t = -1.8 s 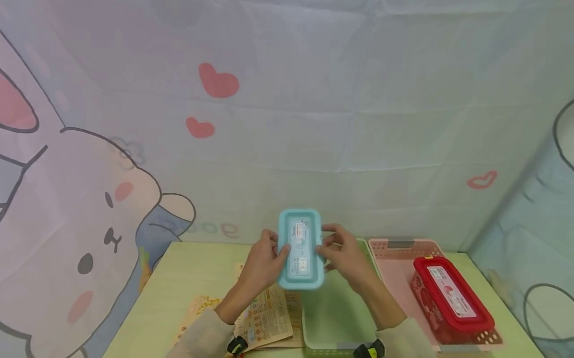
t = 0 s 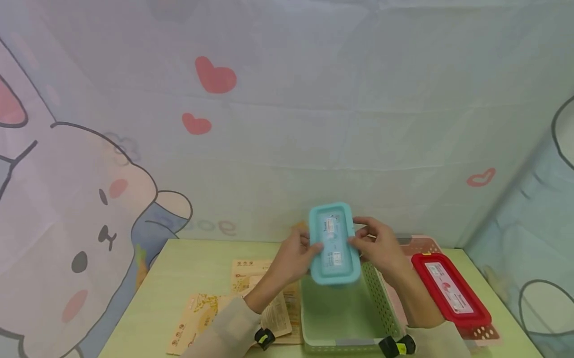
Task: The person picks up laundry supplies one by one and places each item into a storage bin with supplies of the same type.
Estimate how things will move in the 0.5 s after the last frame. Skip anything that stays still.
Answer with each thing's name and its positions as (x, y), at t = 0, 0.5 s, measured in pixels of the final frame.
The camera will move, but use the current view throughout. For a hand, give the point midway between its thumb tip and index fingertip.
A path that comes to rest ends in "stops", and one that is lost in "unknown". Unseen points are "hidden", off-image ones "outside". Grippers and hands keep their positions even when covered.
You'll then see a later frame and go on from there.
light blue lidded plastic box: (334, 244) (346, 242)
right hand: (344, 226) (356, 226)

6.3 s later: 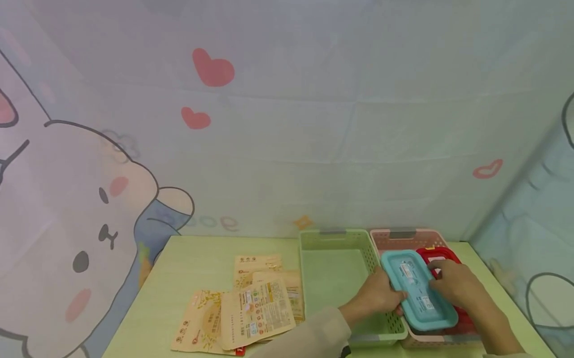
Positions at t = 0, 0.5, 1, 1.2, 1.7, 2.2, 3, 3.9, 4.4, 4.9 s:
left hand: (394, 280) (395, 289) (390, 286) (385, 285) (365, 266) (342, 260) (306, 248) (267, 257) (242, 265) (233, 274)

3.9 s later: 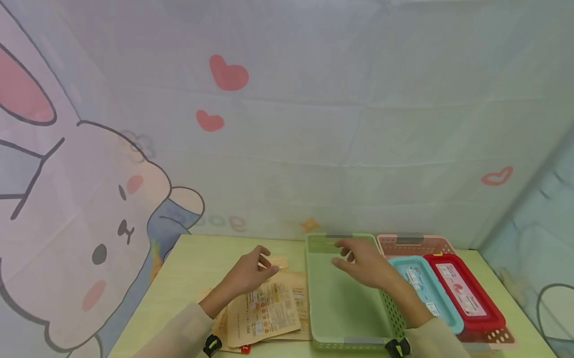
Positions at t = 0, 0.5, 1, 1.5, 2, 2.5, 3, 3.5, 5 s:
left hand: (274, 257) (250, 265) (240, 273) (237, 282) (240, 289) (240, 294) (236, 299) (235, 300) (237, 278)
right hand: (328, 249) (312, 251) (294, 253) (277, 259) (273, 268) (271, 279) (274, 280) (279, 279) (280, 272)

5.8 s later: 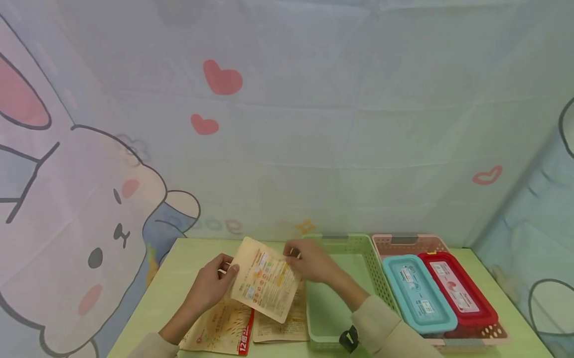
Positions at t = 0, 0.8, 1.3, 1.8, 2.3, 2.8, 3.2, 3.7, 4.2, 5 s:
yellow printed pouch: (265, 279) (264, 247) (266, 240) (275, 224) (291, 215) (302, 216) (306, 215) (311, 215) (322, 218) (333, 234)
left hand: (240, 259) (252, 254) (257, 250) (263, 238) (274, 228) (284, 226) (287, 225) (290, 222) (297, 223) (308, 237)
right hand: (283, 255) (290, 236) (291, 232) (302, 225) (316, 223) (326, 225) (329, 224) (333, 223) (342, 225) (350, 234)

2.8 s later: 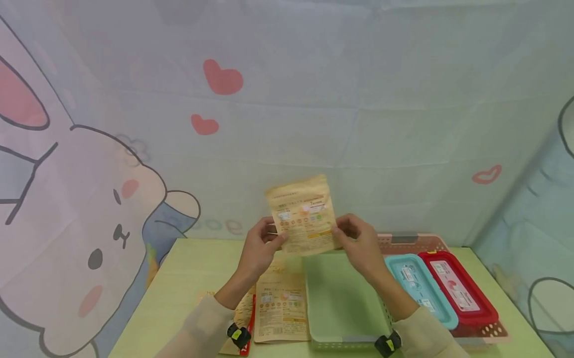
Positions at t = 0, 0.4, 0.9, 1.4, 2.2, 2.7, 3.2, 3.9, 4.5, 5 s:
yellow printed pouch: (303, 216) (307, 215) (312, 215) (324, 218) (334, 234) (339, 247) (337, 256) (335, 265) (336, 267) (333, 270)
left hand: (285, 226) (288, 225) (291, 222) (297, 223) (309, 237) (315, 251) (314, 258) (321, 254) (326, 253) (330, 255)
right hand: (327, 225) (330, 223) (334, 222) (343, 225) (351, 234) (352, 245) (349, 252) (345, 258) (344, 263) (344, 269)

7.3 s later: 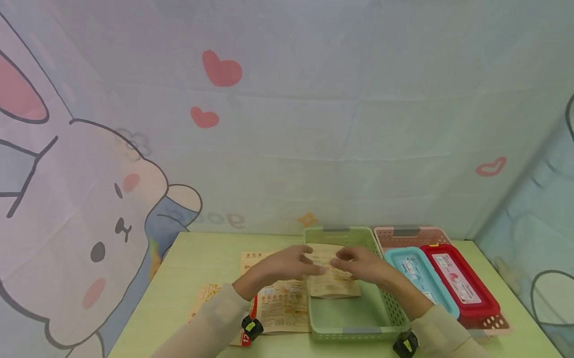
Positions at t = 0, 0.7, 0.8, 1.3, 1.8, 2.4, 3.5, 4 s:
yellow printed pouch: (283, 298) (283, 298) (283, 298) (283, 298) (283, 298) (283, 298) (275, 296) (266, 282)
left hand: (314, 254) (279, 250) (275, 251) (262, 259) (259, 266) (261, 266) (255, 264) (243, 254)
right hand: (327, 253) (312, 249) (310, 249) (301, 247) (284, 252) (269, 260) (270, 269) (273, 267)

